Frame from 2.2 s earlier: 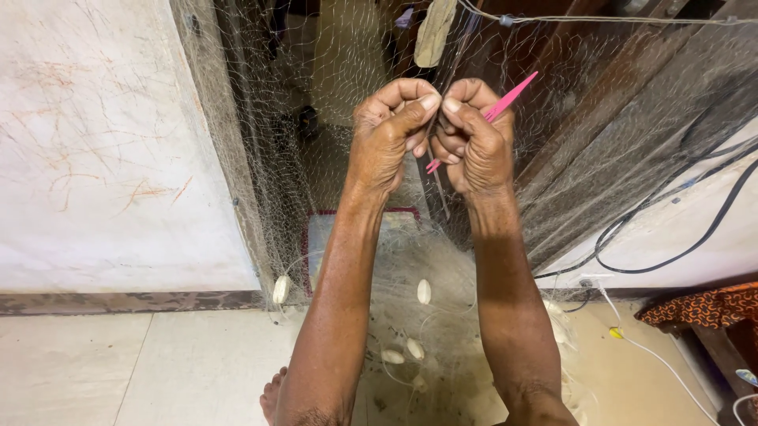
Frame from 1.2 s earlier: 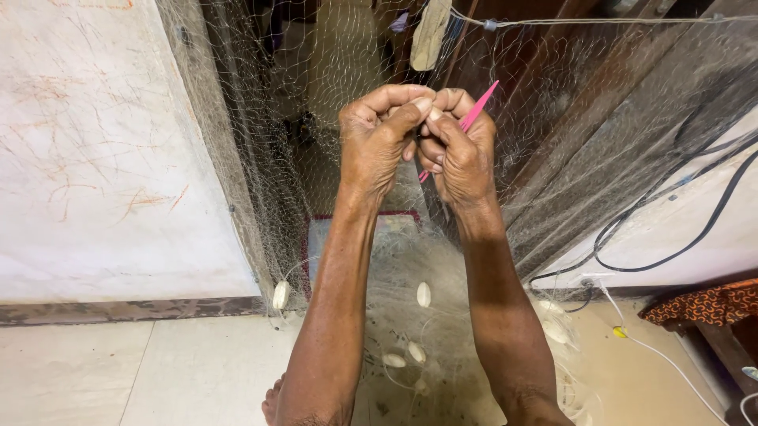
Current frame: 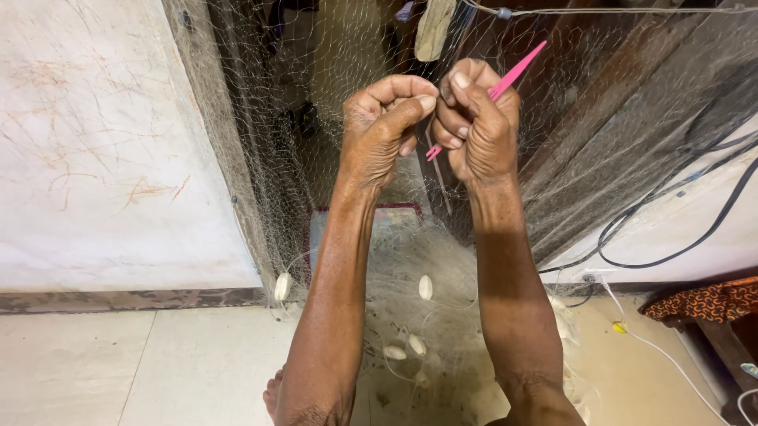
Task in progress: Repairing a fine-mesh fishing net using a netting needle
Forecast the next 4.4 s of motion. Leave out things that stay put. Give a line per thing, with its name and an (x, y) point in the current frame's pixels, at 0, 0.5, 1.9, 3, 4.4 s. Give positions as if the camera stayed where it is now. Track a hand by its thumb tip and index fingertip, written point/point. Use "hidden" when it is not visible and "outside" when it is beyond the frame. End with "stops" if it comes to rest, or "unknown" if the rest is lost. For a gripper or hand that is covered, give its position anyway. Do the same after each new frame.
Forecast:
pink netting needle: (488, 98) (488, 106) (506, 132) (489, 127) (463, 103)
left hand: (431, 100)/(436, 93) (431, 103)/(435, 94) (447, 115)/(458, 92) (431, 114)/(437, 84) (423, 97)/(430, 92)
right hand: (458, 76)/(456, 88) (457, 82)/(458, 93) (508, 134)/(498, 119) (482, 121)/(481, 114) (439, 95)/(435, 96)

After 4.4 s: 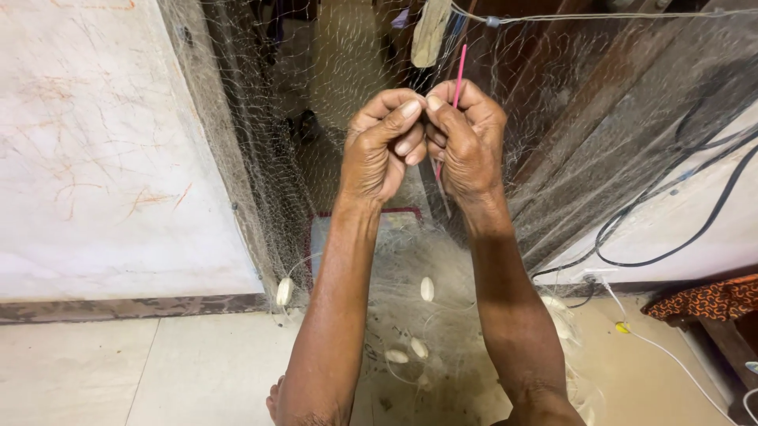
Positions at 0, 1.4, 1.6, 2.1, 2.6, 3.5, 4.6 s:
pink netting needle: (454, 109) (452, 125) (447, 110) (441, 107) (552, 123) (521, 172) (521, 169)
fine-mesh fishing net: (429, 180) (414, 182) (415, 180) (416, 179) (415, 180) (403, 179) (413, 179)
left hand: (415, 104)/(421, 99) (430, 106)/(432, 103) (433, 106)/(436, 111) (433, 105)/(443, 98) (430, 106)/(443, 104) (420, 106)/(432, 111) (427, 109)/(435, 114)
right hand: (430, 102)/(427, 103) (451, 117)/(455, 104) (446, 110)/(459, 85) (430, 97)/(433, 89) (559, 108)/(561, 101) (498, 152)/(493, 160) (511, 140)/(500, 153)

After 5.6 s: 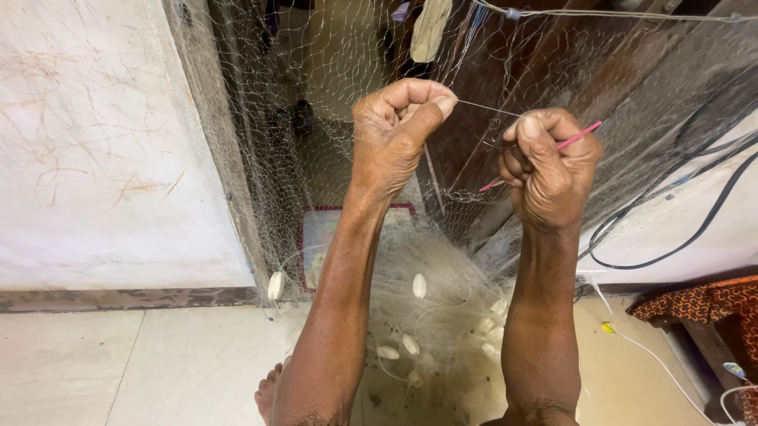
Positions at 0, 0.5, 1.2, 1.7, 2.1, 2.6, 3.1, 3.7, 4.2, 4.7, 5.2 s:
pink netting needle: (544, 154) (558, 157) (576, 217) (560, 265) (493, 304) (445, 360) (434, 372) (440, 364) (728, 315) (752, 288) (683, 224)
left hand: (454, 94)/(453, 86) (447, 101)/(447, 94) (455, 105)/(463, 104) (452, 104)/(458, 102) (450, 104)/(458, 100) (446, 105)/(455, 99) (448, 106)/(454, 99) (448, 107)/(455, 101) (445, 103)/(454, 101) (451, 104)/(459, 99) (454, 104)/(461, 101)
right hand: (526, 120)/(510, 134) (530, 124)/(518, 128) (521, 200)/(509, 194) (498, 248)/(490, 236) (431, 287)/(424, 280) (392, 376)/(384, 369) (404, 424)/(377, 405) (399, 418)/(398, 406) (628, 324)/(611, 274) outside/(754, 267) (657, 219)/(646, 198)

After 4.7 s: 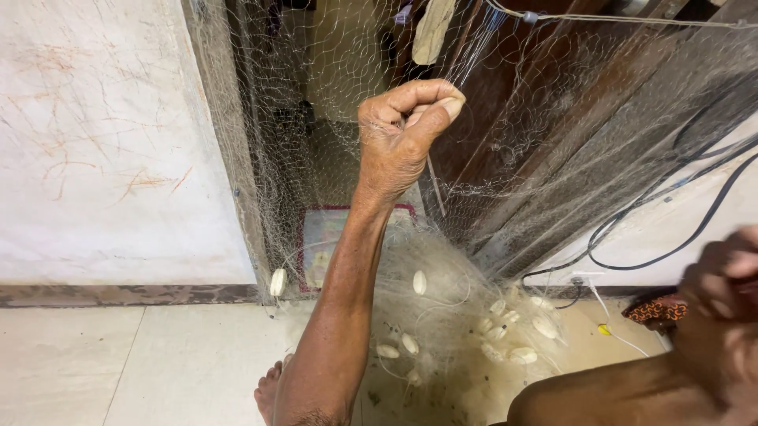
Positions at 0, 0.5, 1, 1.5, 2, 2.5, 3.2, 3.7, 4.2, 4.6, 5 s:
pink netting needle: (744, 288) (678, 223) (494, 168) (492, 165) (535, 174) (518, 166) (521, 183) (518, 189) (534, 147) (524, 135) (529, 146)
left hand: (454, 104)/(462, 99) (457, 104)/(465, 101) (460, 105)/(465, 98) (468, 107)/(468, 97) (472, 109)/(475, 94) (471, 111)/(478, 96) (479, 108)/(480, 90) (477, 111)/(477, 94) (480, 109)/(480, 92) (476, 110)/(476, 92) (469, 114)/(480, 95)
right hand: outside/(746, 267) (653, 218)/(642, 198) (442, 164)/(457, 128) (445, 159)/(462, 131) (485, 148)/(506, 131) (467, 131)/(473, 134) (470, 144)/(476, 149) (466, 150)/(474, 157) (501, 118)/(499, 108) (482, 101)/(487, 93) (482, 105)/(489, 102)

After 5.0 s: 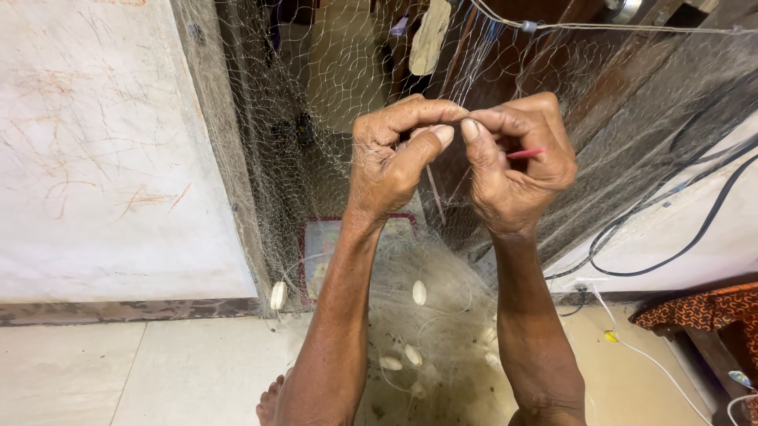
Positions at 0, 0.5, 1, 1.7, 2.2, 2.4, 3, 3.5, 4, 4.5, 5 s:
pink netting needle: (516, 155) (515, 152) (497, 161) (538, 160) (543, 144) (549, 152) (508, 194) (524, 160) (479, 128) (489, 131) (485, 130)
fine-mesh fishing net: (426, 185) (427, 186) (427, 185) (427, 184) (420, 185) (418, 186) (413, 186) (408, 185) (414, 184) (421, 185) (425, 188)
left hand: (456, 126)/(466, 107) (425, 123)/(459, 107) (469, 111)/(468, 101) (442, 101)/(454, 107) (425, 109)/(446, 117) (425, 109)/(443, 120) (428, 99)/(441, 105) (420, 121)/(428, 117) (442, 130)/(442, 133) (415, 114)/(415, 115) (400, 104)/(403, 105)
right hand: (469, 117)/(475, 113) (469, 110)/(472, 109) (463, 116)/(463, 113) (479, 136)/(480, 134) (503, 116)/(497, 125) (512, 125)/(505, 132) (453, 183)/(457, 184) (526, 150)/(515, 145) (451, 103)/(450, 115) (461, 110)/(464, 120) (458, 111)/(460, 119)

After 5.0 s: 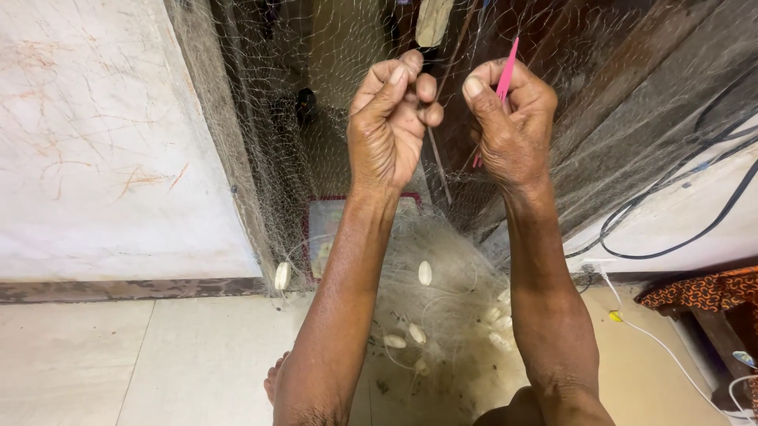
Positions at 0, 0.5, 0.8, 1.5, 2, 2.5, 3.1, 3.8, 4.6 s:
pink netting needle: (497, 102) (500, 99) (503, 101) (478, 97) (473, 98) (509, 98) (478, 105) (489, 118) (478, 100)
fine-mesh fishing net: (430, 166) (444, 162) (450, 156) (419, 153) (415, 152) (410, 153) (411, 154) (413, 155) (414, 161)
left hand: (404, 73)/(408, 74) (461, 104)/(455, 92) (439, 98)/(442, 101) (414, 88)/(415, 84) (413, 85)/(417, 89) (428, 94)/(432, 76) (428, 90)/(439, 74) (436, 97)/(442, 76) (436, 96)/(440, 87)
right hand: (468, 80)/(470, 90) (468, 78)/(468, 89) (476, 80)/(474, 94) (452, 81)/(453, 89) (454, 78)/(453, 91) (507, 91)/(503, 85) (471, 98)/(468, 93) (482, 107)/(486, 101) (470, 92)/(468, 88)

